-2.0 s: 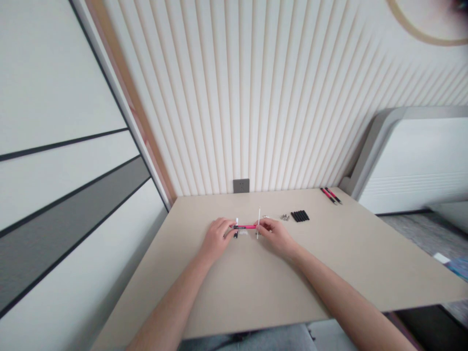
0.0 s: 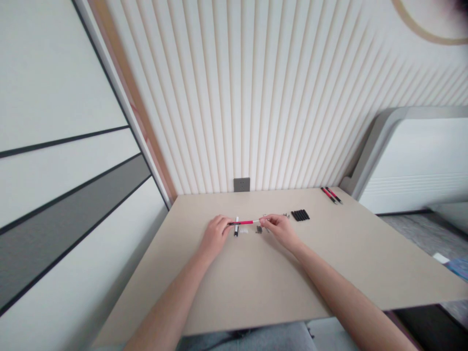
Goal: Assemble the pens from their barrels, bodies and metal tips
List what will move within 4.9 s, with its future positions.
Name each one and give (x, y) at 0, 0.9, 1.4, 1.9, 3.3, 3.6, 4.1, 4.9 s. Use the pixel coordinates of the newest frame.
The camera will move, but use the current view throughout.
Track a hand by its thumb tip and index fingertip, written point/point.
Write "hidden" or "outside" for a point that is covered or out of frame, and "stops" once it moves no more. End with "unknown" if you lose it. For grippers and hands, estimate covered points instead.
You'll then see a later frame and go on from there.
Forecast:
red pen barrel: (241, 222) (243, 225) (242, 222) (243, 224) (239, 223) (237, 221) (233, 215) (238, 221)
white pen refill: (260, 221) (262, 222) (260, 221) (260, 224) (255, 224) (253, 222) (247, 211) (252, 220)
small metal spring: (268, 231) (268, 231) (268, 231) (268, 231) (268, 231) (268, 231) (267, 225) (267, 216)
left hand: (232, 226)/(235, 226) (234, 229)/(237, 227) (232, 226)/(235, 225) (233, 227)/(236, 225) (230, 225)/(233, 224) (230, 223)/(232, 222) (225, 222)/(227, 220) (230, 225)/(232, 224)
right hand: (261, 221)/(260, 225) (262, 223)/(262, 226) (263, 220)/(262, 224) (261, 226)/(261, 229) (262, 224)/(262, 230) (266, 218)/(262, 225) (269, 229)/(267, 231) (269, 214)/(267, 214)

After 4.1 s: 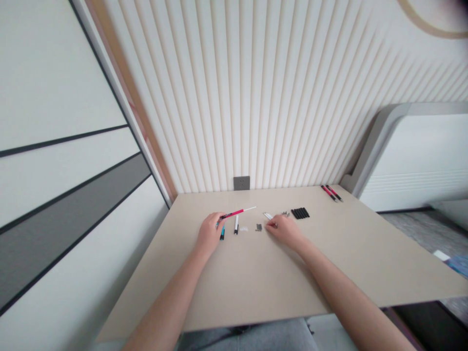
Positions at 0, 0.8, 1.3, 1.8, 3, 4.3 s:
red pen barrel: (233, 214) (237, 219) (237, 218) (238, 218) (242, 224) (243, 223)
white pen refill: (246, 210) (251, 218) (251, 216) (252, 216) (255, 224) (256, 223)
small metal spring: (267, 223) (266, 214) (263, 214) (263, 215) hidden hidden
left hand: (224, 220)/(227, 218) (229, 223)/(232, 222) (229, 222)/(231, 221) (229, 222)/(231, 221) (233, 226)/(235, 226) (234, 227)/(237, 226)
right hand: (268, 226)/(267, 229) (268, 212)/(266, 212) (265, 216)/(264, 214) (265, 216)/(264, 215) (262, 221)/(264, 231) (261, 223)/(261, 228)

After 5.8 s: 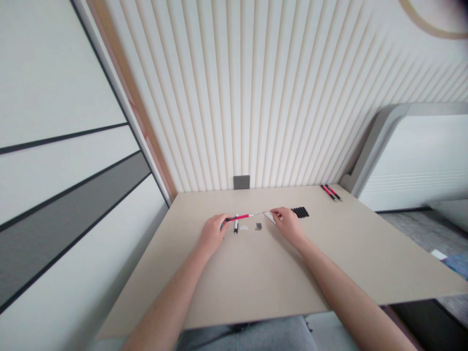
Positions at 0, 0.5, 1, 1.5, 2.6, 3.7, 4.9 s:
black pen grip: hidden hidden (294, 212) (292, 211) (269, 213) (261, 222) (260, 225)
right hand: (275, 214)/(270, 214) (303, 208)/(299, 207) (293, 213)/(293, 212) (293, 214)/(292, 213) (267, 216)/(269, 212) (260, 226)/(262, 222) (261, 219)/(262, 234)

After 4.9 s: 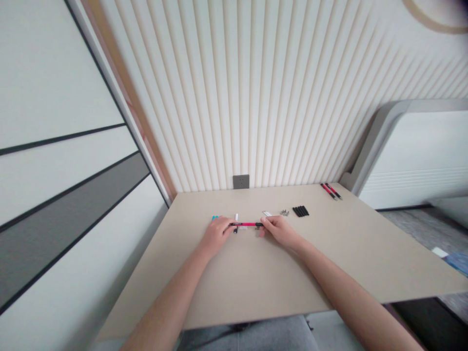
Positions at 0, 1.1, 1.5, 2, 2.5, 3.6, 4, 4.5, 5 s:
right hand: (261, 219)/(262, 234) (264, 217)/(265, 228) (263, 219)/(263, 227) (261, 224)/(259, 220) (263, 222)/(263, 231) (265, 219)/(267, 231) (262, 222)/(263, 231) (284, 211)/(281, 209) (275, 210)/(274, 212)

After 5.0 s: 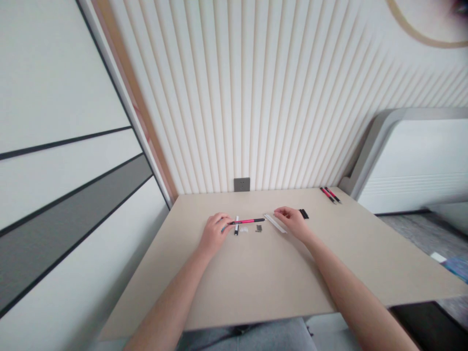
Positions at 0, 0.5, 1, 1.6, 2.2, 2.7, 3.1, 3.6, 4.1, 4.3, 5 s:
metal pen tip: (275, 213) (266, 217) (265, 220) (265, 220) (267, 221) (266, 219) (267, 222) (268, 222) (268, 222) (267, 222) hidden
right hand: (275, 212)/(274, 214) (269, 218)/(267, 217) (265, 221)/(263, 221) (266, 221)/(263, 221) (267, 216)/(270, 230) (266, 221)/(268, 232) (268, 217)/(264, 230) (268, 217)/(270, 233) (268, 219)/(272, 233) (267, 218)/(270, 233) (259, 229)/(261, 240)

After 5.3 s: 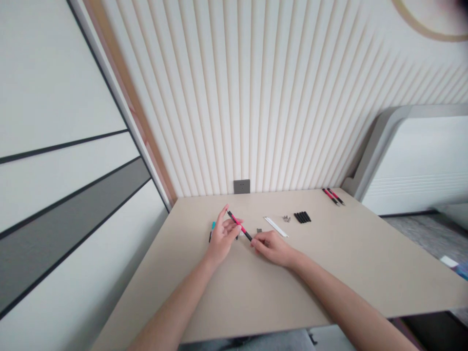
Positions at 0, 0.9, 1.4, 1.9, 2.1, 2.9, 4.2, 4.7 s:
red pen barrel: (239, 225) (252, 235) (252, 232) (255, 229) (253, 229) (254, 229) (287, 192) (324, 197)
black pen grip: (249, 237) (251, 252) (251, 250) (255, 244) (254, 244) (254, 242) hidden hidden
metal pen tip: hidden (250, 260) (251, 257) (255, 251) (255, 252) (253, 253) hidden hidden
left hand: (240, 226)/(228, 206) (254, 235)/(257, 228) (254, 233)/(258, 223) (258, 247)/(249, 221) (258, 247)/(245, 220) (258, 249)/(244, 220) (253, 243)/(254, 227) (256, 251)/(262, 241)
right hand: (253, 242)/(253, 252) (256, 235)/(255, 215) (254, 234)/(252, 215) (257, 228)/(257, 208) (254, 234)/(253, 211) (254, 231)/(255, 213) (287, 199)/(285, 201) (327, 200)/(329, 205)

